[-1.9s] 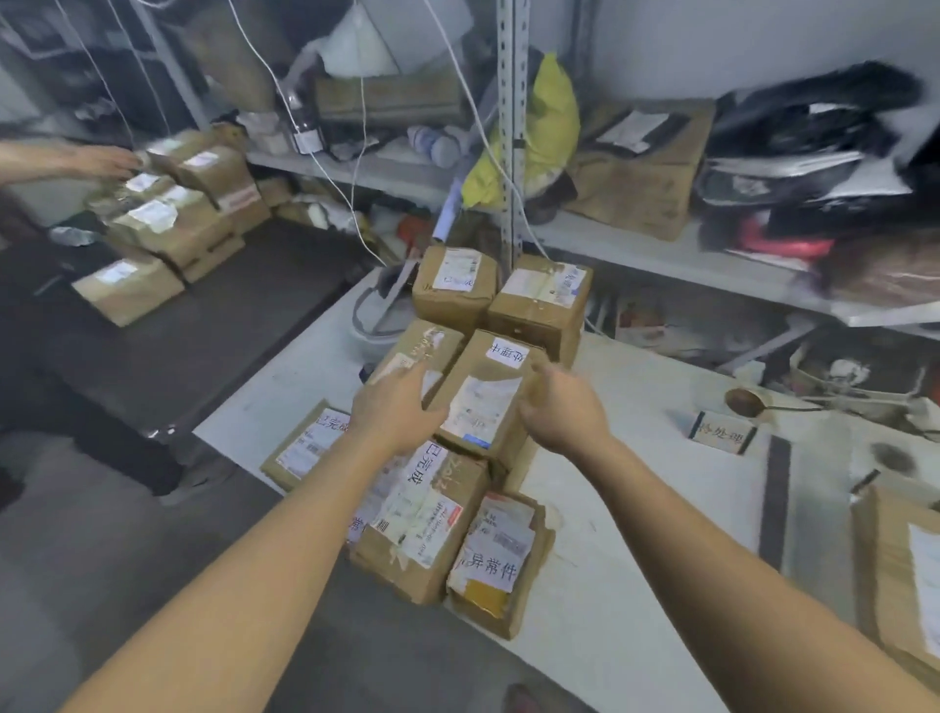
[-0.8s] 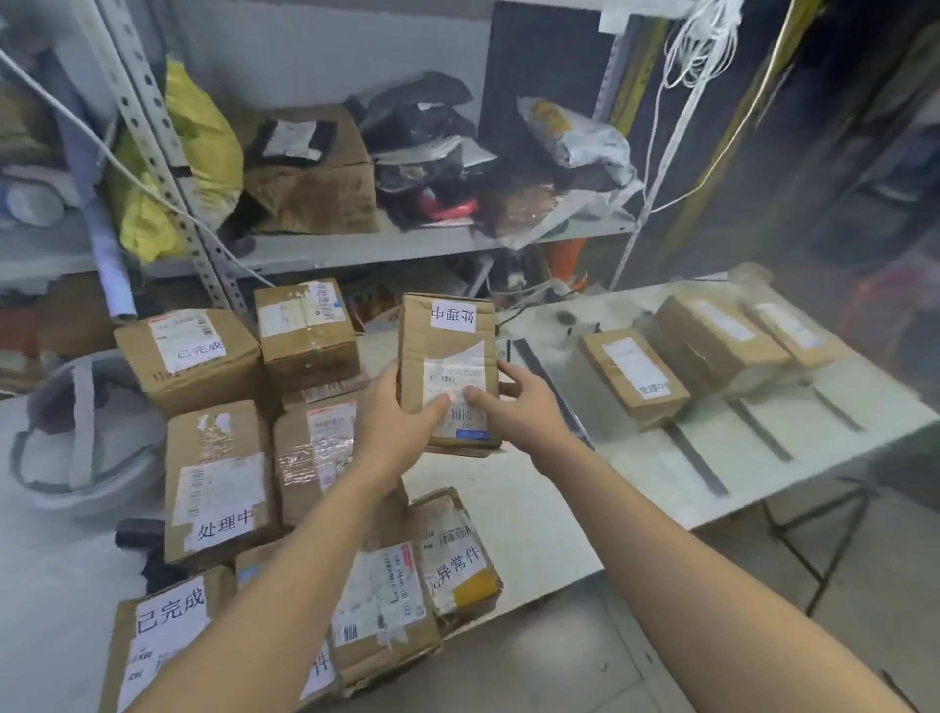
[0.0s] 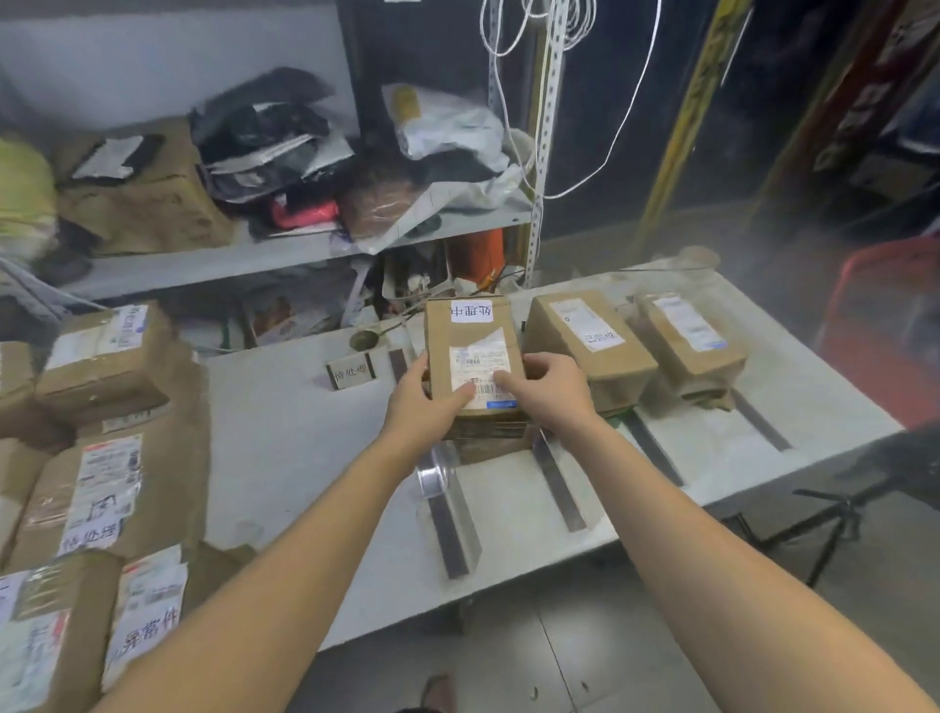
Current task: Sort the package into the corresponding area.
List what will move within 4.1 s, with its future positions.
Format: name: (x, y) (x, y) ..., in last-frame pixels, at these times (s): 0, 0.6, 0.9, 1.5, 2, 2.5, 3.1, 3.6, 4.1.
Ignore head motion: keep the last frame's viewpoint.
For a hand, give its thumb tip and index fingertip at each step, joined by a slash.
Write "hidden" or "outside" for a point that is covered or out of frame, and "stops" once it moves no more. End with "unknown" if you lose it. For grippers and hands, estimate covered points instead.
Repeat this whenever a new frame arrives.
处理中 cardboard box with blue-marked label: (476, 360) (492, 363) stops
处理中 cardboard box with torn tape: (15, 488) (15, 488) (15, 488) (15, 488) (15, 488) (15, 488) outside outside (115, 470)
left hand: (473, 380)/(443, 344) (492, 374)/(471, 348) (477, 356)/(441, 334) (187, 481)/(138, 451) outside outside outside outside (26, 494)/(14, 445)
right hand: (493, 373)/(509, 364) (507, 361)/(515, 352) (494, 344)/(497, 315) (302, 420)/(271, 374) (43, 525)/(30, 468) outside outside outside (70, 505)/(87, 462)

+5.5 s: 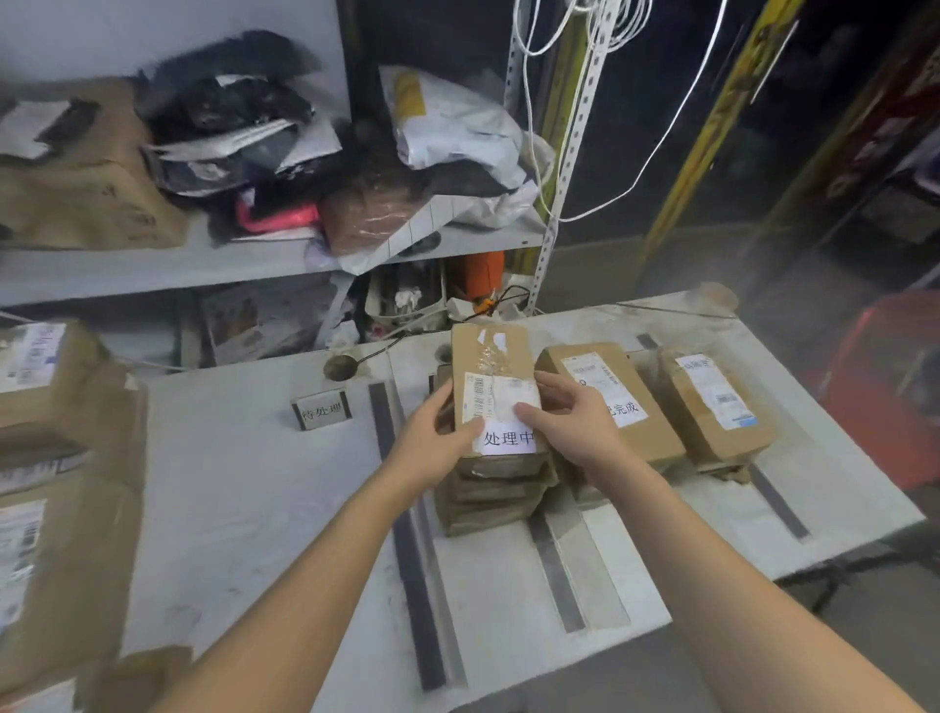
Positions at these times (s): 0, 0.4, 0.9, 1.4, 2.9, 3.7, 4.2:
bulky 已完成 cardboard box: outside outside outside outside outside outside (54, 508)
left hand: (480, 422)/(467, 377) (450, 425)/(402, 389) (170, 611)/(85, 527) outside outside outside outside
right hand: (515, 409)/(533, 378) (518, 383)/(526, 342) (343, 491)/(319, 423) outside outside outside outside

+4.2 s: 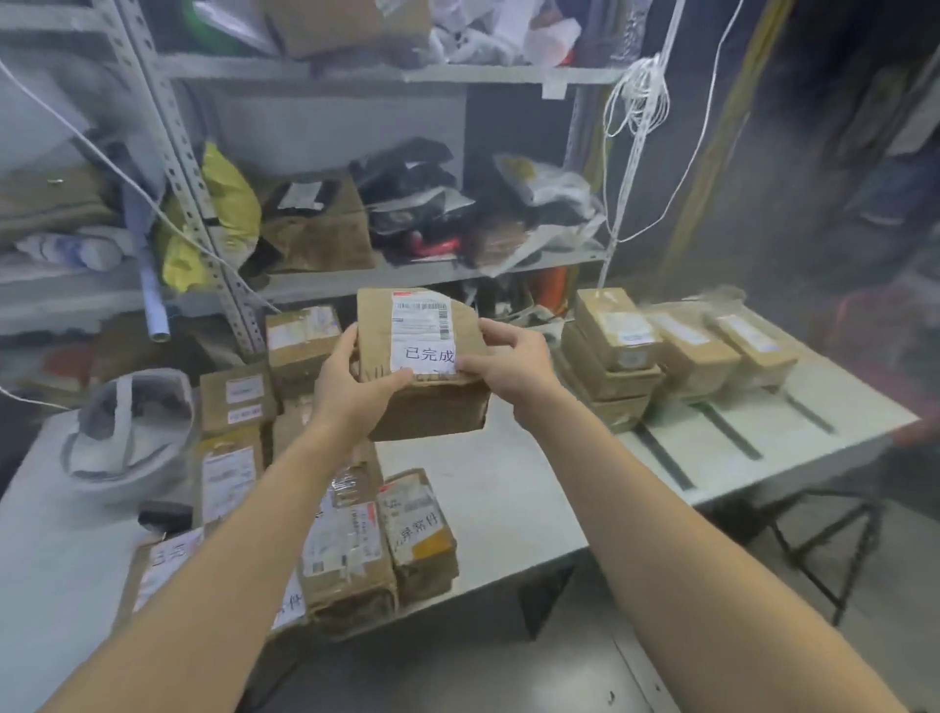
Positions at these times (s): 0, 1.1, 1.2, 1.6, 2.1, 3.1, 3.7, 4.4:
bulky 已完成 cardboard box: (421, 357) (679, 264) (692, 267) (699, 298) (688, 309) (681, 314) stops
left hand: (410, 367)/(371, 323) (693, 249)/(653, 225) (715, 250)/(672, 228) (731, 280)/(689, 262) (727, 292)/(695, 273) (597, 315)/(560, 268) (392, 370)/(350, 342) (294, 358)/(269, 348)
right hand: (455, 366)/(465, 327) (722, 253)/(724, 239) (736, 254)/(738, 243) (748, 279)/(741, 268) (744, 290)/(734, 279) (641, 293)/(626, 274) (480, 331)/(464, 307) (347, 338)/(351, 319)

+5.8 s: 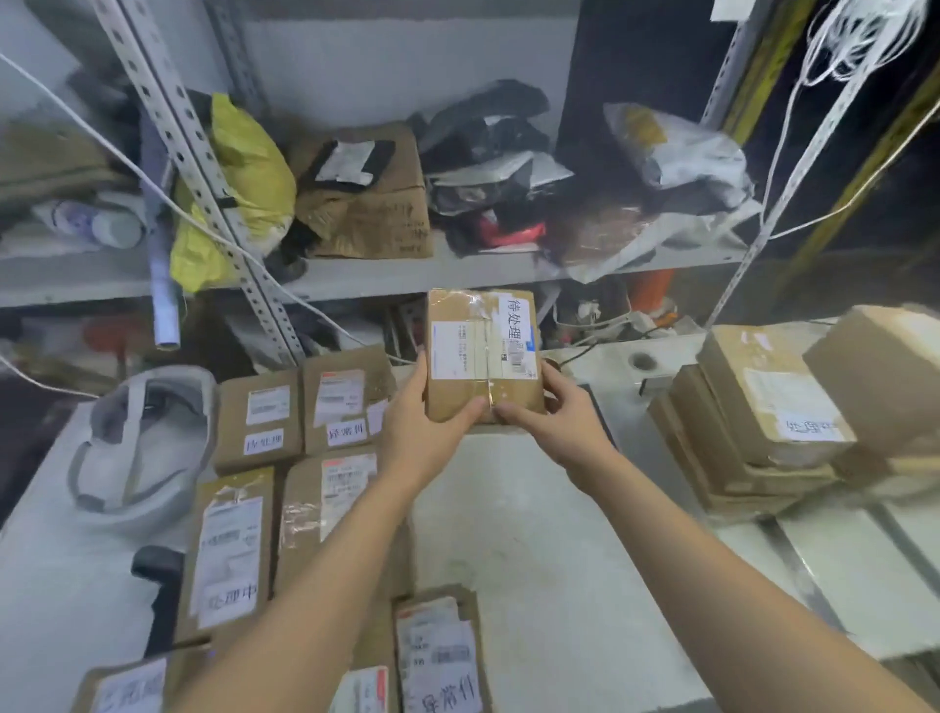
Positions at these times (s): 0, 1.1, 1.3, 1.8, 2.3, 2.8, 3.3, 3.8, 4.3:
taped 待处理 cardboard box: (483, 353) (573, 444) (571, 452) (576, 463) stops
异常件 cardboard box with white stickers: (348, 400) (348, 400) (348, 400) (348, 400) (348, 400) (348, 400) (337, 394) (345, 393) (345, 375)
left hand: (486, 401)/(447, 349) (592, 475)/(565, 444) (589, 484)/(563, 454) (553, 459)/(514, 425) (452, 487)/(418, 445) (317, 444)/(294, 412) (316, 427)/(303, 412) (335, 427)/(320, 407) (329, 405)/(302, 375)
right hand: (497, 410)/(512, 362) (595, 478)/(600, 449) (591, 490)/(597, 451) (612, 472)/(602, 415) (546, 465)/(529, 404) (427, 424)/(424, 378) (373, 411)/(383, 379) (372, 414)/(375, 397) (371, 397)/(370, 369)

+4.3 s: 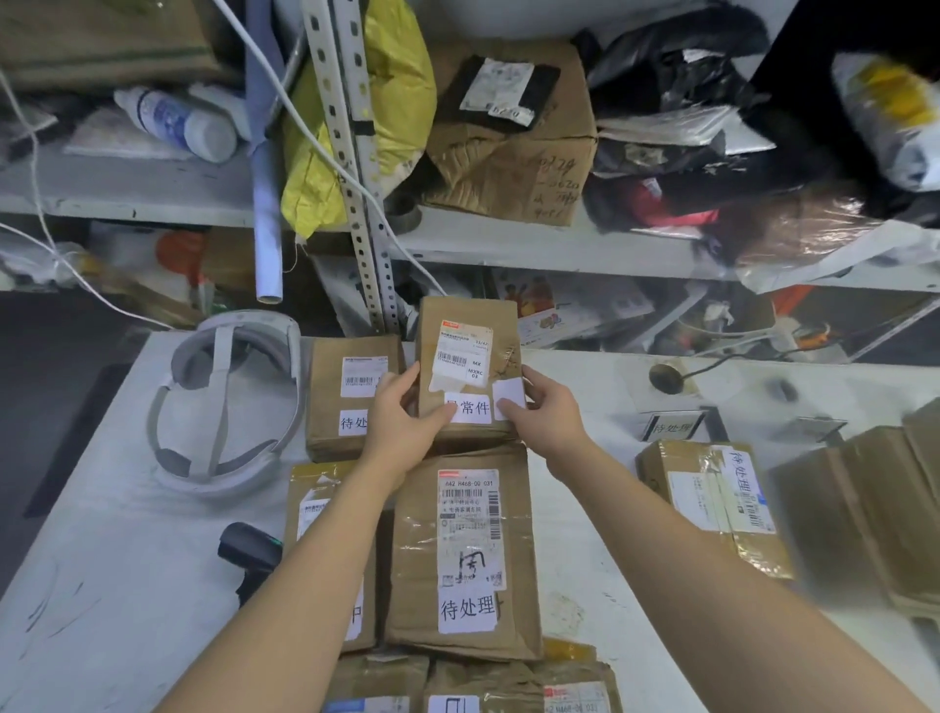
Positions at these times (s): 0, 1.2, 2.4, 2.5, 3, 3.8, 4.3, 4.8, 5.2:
异常件 cardboard box with white stickers: (470, 368) outside outside outside outside outside outside outside hidden
left hand: (454, 405)/(421, 360) outside outside outside outside outside outside outside outside
right hand: (502, 402)/(501, 366) outside outside outside outside outside outside outside outside

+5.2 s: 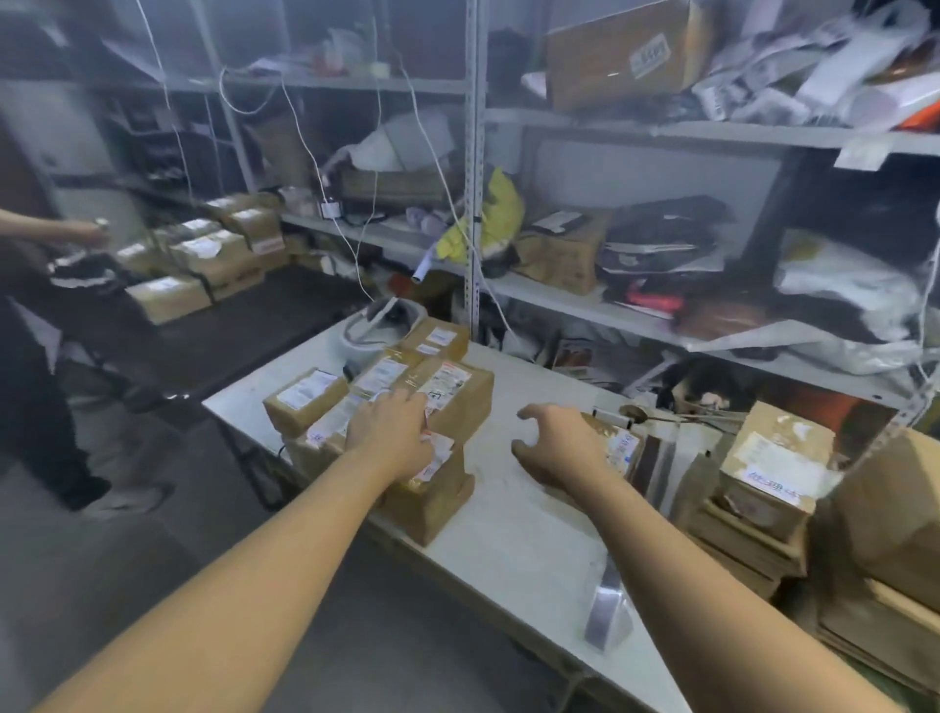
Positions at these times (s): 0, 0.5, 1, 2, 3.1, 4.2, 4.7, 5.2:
small 待处理 cardboard box: (436, 341) (436, 341) (436, 341) (436, 336) (516, 320) (598, 413) (602, 413) (604, 403)
left hand: (431, 431)/(425, 398) (381, 337)/(378, 317) (392, 320)/(394, 310) (418, 340)/(421, 328) (495, 337)/(494, 312) (572, 426)/(571, 408) (574, 418)/(568, 406) (492, 376)/(489, 367)
right hand: (515, 437)/(520, 408) (454, 347)/(456, 333) (423, 338)/(433, 329) (431, 345)/(447, 346) (514, 339)/(525, 335) (601, 435)/(619, 429) (617, 432)/(645, 431) (544, 392)/(558, 374)

